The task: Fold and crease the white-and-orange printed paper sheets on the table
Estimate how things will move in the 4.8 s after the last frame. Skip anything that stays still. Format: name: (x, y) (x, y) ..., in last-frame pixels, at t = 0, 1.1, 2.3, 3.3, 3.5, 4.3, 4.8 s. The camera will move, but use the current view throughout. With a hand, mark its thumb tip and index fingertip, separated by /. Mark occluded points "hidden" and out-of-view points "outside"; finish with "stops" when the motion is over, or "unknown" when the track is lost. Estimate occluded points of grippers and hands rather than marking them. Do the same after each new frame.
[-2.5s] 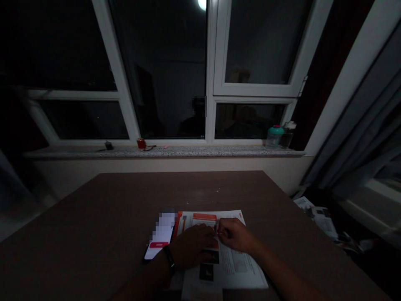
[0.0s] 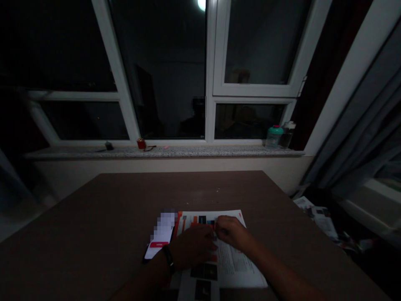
white-and-orange printed paper sheet: (200, 268) (201, 260) (202, 251) (203, 251) (203, 250) (199, 262) (200, 262)
left hand: (217, 262)/(218, 252) (215, 267)/(216, 238) (211, 263)/(215, 232) (210, 262)/(214, 231) (210, 263)/(215, 230) (218, 259)/(217, 244) (216, 258)/(216, 244)
right hand: (220, 231)/(221, 237) (220, 230)/(221, 235) (219, 225)/(221, 226) (222, 235)/(223, 239) (222, 238)/(222, 241) (223, 240)/(223, 244) (222, 222)/(220, 226)

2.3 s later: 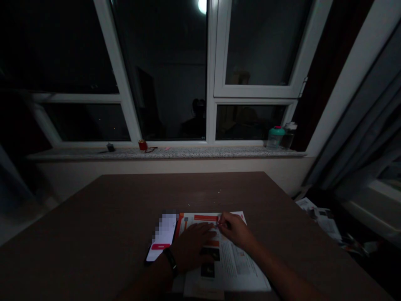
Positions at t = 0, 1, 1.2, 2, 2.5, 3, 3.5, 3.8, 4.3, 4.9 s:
white-and-orange printed paper sheet: (205, 253) (205, 253) (206, 252) (202, 265) (202, 264) (206, 255) (206, 255) (205, 255) (206, 251) (203, 244)
small pink paper cutter: (219, 221) (218, 230) (219, 232) (220, 235) (220, 220) (218, 226) (218, 229) (219, 230) (218, 226) (217, 226)
left hand: (213, 265)/(217, 234) (212, 265)/(216, 233) (213, 266)/(217, 232) (220, 262)/(220, 246) (219, 261)/(218, 246) (213, 264)/(217, 234) (216, 265)/(219, 234) (217, 269)/(220, 236) (215, 262)/(217, 230) (211, 252)/(215, 234)
right hand: (222, 227)/(223, 228) (224, 237)/(225, 241) (225, 240)/(224, 243) (225, 242)/(226, 246) (224, 224)/(222, 228) (224, 233)/(223, 236) (224, 238)/(224, 240) (225, 241)/(225, 242) (223, 234)/(223, 235) (221, 236)/(222, 236)

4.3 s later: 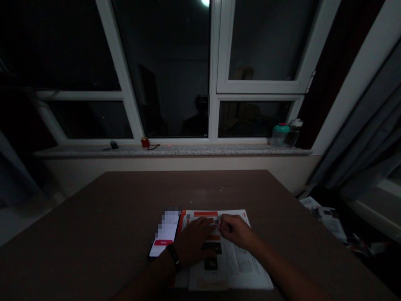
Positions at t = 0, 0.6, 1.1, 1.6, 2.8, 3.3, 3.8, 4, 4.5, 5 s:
white-and-orange printed paper sheet: (207, 247) (204, 240) (205, 240) (204, 236) (202, 234) (202, 233) (208, 236) (208, 235) (212, 238) (211, 238)
small pink paper cutter: (219, 223) (219, 224) (218, 231) (217, 227) (219, 240) (219, 239) (223, 227) (222, 225) stops
left hand: (216, 259)/(219, 228) (212, 248)/(217, 231) (212, 254)/(218, 230) (212, 254)/(215, 225) (211, 249)/(214, 225) (212, 248)/(215, 225) (214, 251)/(218, 228) (212, 251)/(218, 228) (210, 243)/(217, 229) (205, 228)/(209, 213)
right hand: (225, 231)/(225, 232) (223, 233)/(224, 233) (223, 243)/(226, 243) (223, 235)/(224, 236) (223, 254)/(228, 253) (224, 252)/(227, 251) (225, 230)/(222, 229) (226, 230)/(220, 230) (220, 227)/(220, 224) (219, 227)/(219, 224)

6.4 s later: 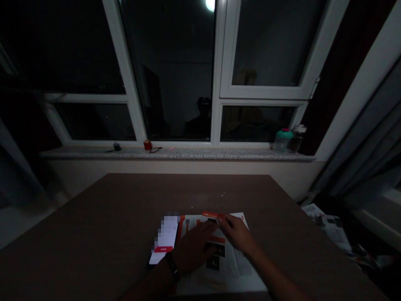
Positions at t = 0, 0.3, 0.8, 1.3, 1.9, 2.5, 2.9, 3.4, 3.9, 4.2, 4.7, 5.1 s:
white-and-orange printed paper sheet: (212, 248) (216, 252) (208, 249) (208, 248) (214, 236) (213, 244) (214, 244) (215, 243) (217, 241) (216, 239) stops
small pink paper cutter: hidden hidden hidden hidden (234, 213) (226, 235) (226, 236) (229, 225) (231, 219) (232, 223) (234, 227) (234, 229)
left hand: (213, 249)/(220, 226) (218, 247)/(222, 226) (209, 235)/(212, 226) (208, 248)/(212, 233) (213, 257)/(218, 239) (207, 228)/(210, 229) (205, 228)/(208, 226) (202, 235)/(206, 229) (203, 229)/(208, 219) (206, 223)/(209, 220) (208, 224)/(210, 226) (208, 225)/(208, 228)
right hand: (219, 220)/(221, 228) (222, 223)/(223, 227) (232, 225)/(231, 226) (230, 221)/(232, 224) (231, 215)/(229, 216) (220, 241)/(219, 242) (224, 239)/(218, 242) (226, 227)/(224, 227) (229, 227)/(225, 219) (227, 225)/(224, 225) (225, 226)/(226, 229) (224, 225)/(224, 230)

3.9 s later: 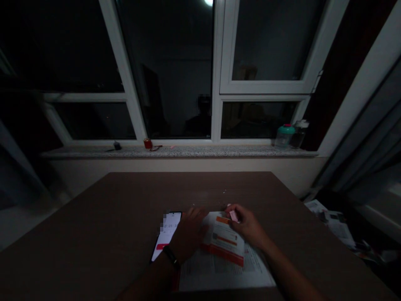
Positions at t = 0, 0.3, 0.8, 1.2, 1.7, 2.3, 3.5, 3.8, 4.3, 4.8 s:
white-and-orange printed paper sheet: (219, 237) (218, 235) (218, 234) (217, 234) (216, 229) (217, 233) (217, 239) (219, 241) (220, 241) (221, 244)
small pink paper cutter: (233, 215) (234, 219) (236, 224) (236, 225) (236, 227) (234, 226) (227, 218) (230, 218) (234, 218) (238, 218)
left hand: (205, 226)/(210, 215) (207, 220)/(210, 217) (210, 221)/(211, 223) (210, 222)/(210, 224) (210, 222)/(209, 225) (212, 222)/(213, 223) (214, 230)/(218, 228) (215, 232)/(218, 232) (213, 227)/(213, 227) (213, 226)/(214, 226)
right hand: (231, 223)/(227, 215) (229, 221)/(226, 221) (226, 222)/(228, 225) (226, 222)/(226, 226) (227, 224)/(227, 228) (225, 223)/(224, 228) (221, 230)/(221, 226) (222, 232)/(221, 228) (229, 224)/(229, 229) (228, 218)/(231, 222)

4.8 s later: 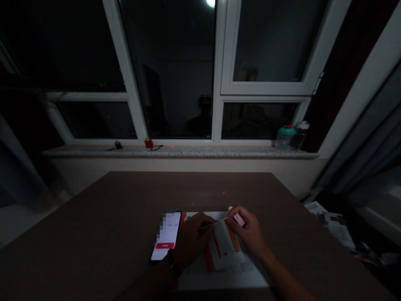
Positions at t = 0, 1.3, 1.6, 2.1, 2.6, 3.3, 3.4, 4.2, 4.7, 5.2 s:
small pink paper cutter: (238, 218) (228, 223) (226, 225) (223, 227) (222, 224) (222, 221) (222, 222) (222, 221) (223, 221) (218, 218)
left hand: (213, 226)/(214, 226) (209, 232)/(209, 233) (207, 233)/(209, 234) (212, 243)/(220, 239) (217, 245)/(221, 245) (218, 247)/(226, 242) (219, 249)/(226, 243) (216, 243)/(222, 243) (212, 239)/(220, 236) (206, 238)/(214, 235)
right hand: (228, 218)/(231, 222) (225, 227)/(225, 226) (225, 228)/(225, 228) (224, 231)/(225, 228) (225, 224)/(225, 225) (224, 227)/(221, 218) (223, 228)/(221, 221) (224, 227)/(225, 228) (222, 226)/(224, 227) (219, 224)/(219, 223)

